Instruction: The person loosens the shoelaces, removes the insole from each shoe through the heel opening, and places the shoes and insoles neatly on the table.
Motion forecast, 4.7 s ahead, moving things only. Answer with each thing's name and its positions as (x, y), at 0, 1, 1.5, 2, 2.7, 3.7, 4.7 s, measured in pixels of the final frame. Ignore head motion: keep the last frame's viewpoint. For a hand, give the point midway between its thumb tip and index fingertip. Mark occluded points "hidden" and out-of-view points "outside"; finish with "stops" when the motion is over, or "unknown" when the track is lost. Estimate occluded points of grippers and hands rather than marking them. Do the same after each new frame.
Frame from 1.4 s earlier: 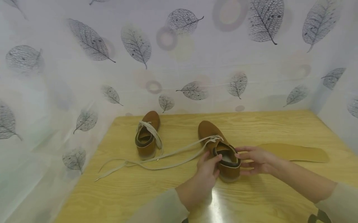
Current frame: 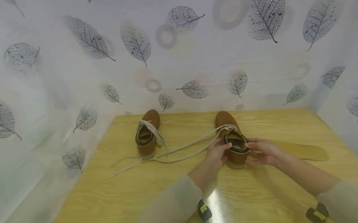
brown leather shoe: (232, 139) (238, 130) stops
left hand: (227, 141) (233, 131) (234, 131) (227, 138) (210, 134) (154, 125) (132, 133)
right hand: (245, 143) (248, 134) (250, 133) (254, 134) (251, 130) (221, 122) (181, 131)

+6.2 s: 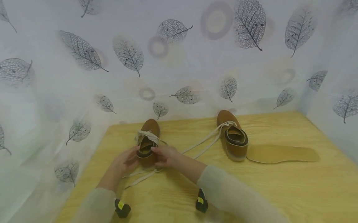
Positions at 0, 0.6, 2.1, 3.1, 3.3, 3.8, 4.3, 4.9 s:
brown leather shoe: (148, 144) (154, 146) (170, 158) (183, 162) (185, 164) (189, 164) (192, 163) (198, 161)
cream shoelace: (148, 135) (155, 137) (167, 149) (177, 153) (178, 154) (181, 155) (183, 158) (187, 158)
left hand: (141, 148) (145, 150) (164, 165) (177, 171) (181, 172) (190, 173) (199, 172) (211, 172)
right hand: (152, 150) (159, 153) (184, 164) (201, 172) (202, 172) (210, 169) (217, 161) (224, 156)

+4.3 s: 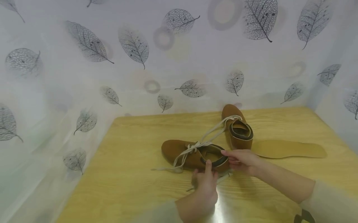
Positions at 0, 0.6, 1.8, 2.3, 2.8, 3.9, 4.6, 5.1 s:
brown leather shoe: (196, 157) (202, 155) (202, 155) (202, 155) (202, 155) (206, 158) (205, 161) (205, 162)
cream shoelace: (187, 152) (191, 151) (195, 147) (193, 148) (193, 149) (197, 154) (188, 160) (184, 165)
left hand: (203, 165) (215, 166) (193, 158) (188, 154) (190, 158) (190, 169) (179, 170) (169, 183)
right hand: (221, 156) (228, 151) (228, 151) (228, 151) (229, 151) (233, 155) stops

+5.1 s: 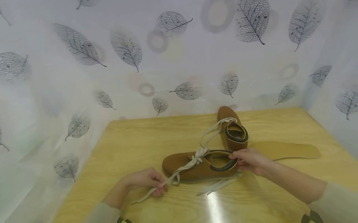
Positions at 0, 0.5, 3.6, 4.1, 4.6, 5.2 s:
cream shoelace: (180, 170) (172, 161) (166, 168) stops
left hand: (164, 188) (148, 173) unknown

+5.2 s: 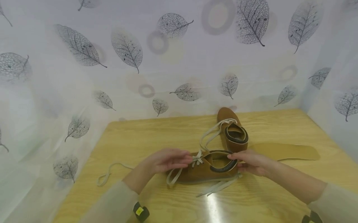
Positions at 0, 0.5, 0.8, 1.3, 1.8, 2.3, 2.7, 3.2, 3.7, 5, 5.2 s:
cream shoelace: (171, 173) (171, 173) (171, 173) (176, 167) (183, 159) (180, 156) (175, 156) (168, 158) (161, 155) (160, 162) (160, 162)
left hand: (188, 154) (191, 148) (195, 153) (199, 154) (186, 138) (170, 128) (157, 129) (131, 136) (106, 139) unknown

